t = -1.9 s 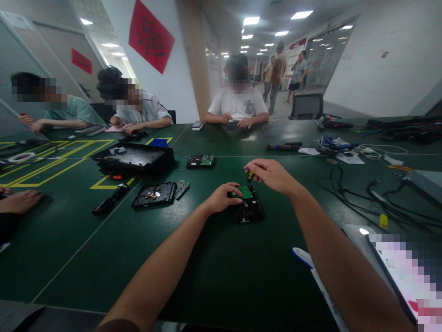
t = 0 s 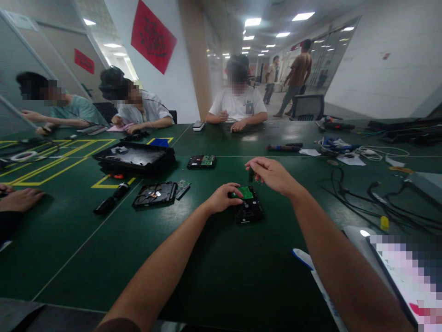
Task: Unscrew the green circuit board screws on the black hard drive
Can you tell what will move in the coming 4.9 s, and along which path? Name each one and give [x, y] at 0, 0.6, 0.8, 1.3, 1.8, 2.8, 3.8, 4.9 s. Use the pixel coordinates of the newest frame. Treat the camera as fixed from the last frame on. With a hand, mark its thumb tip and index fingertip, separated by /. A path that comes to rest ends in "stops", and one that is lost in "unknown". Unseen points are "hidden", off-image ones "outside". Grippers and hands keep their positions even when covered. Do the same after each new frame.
right hand: [250, 165]/[246, 167] [245, 171]/[250, 169] [243, 172]/[251, 170] [250, 164]/[244, 165] stops

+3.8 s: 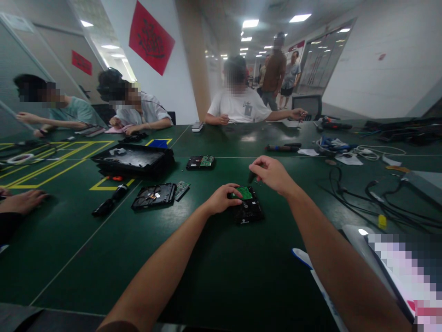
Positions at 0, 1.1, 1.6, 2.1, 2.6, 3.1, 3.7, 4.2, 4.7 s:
right hand: [249, 166]/[252, 169] [249, 164]/[247, 168] [251, 163]/[244, 164] [251, 161]/[247, 167] [248, 166]/[251, 169] [251, 162]/[246, 165] [251, 162]/[245, 163] [250, 161]/[246, 166] [249, 164]/[251, 168]

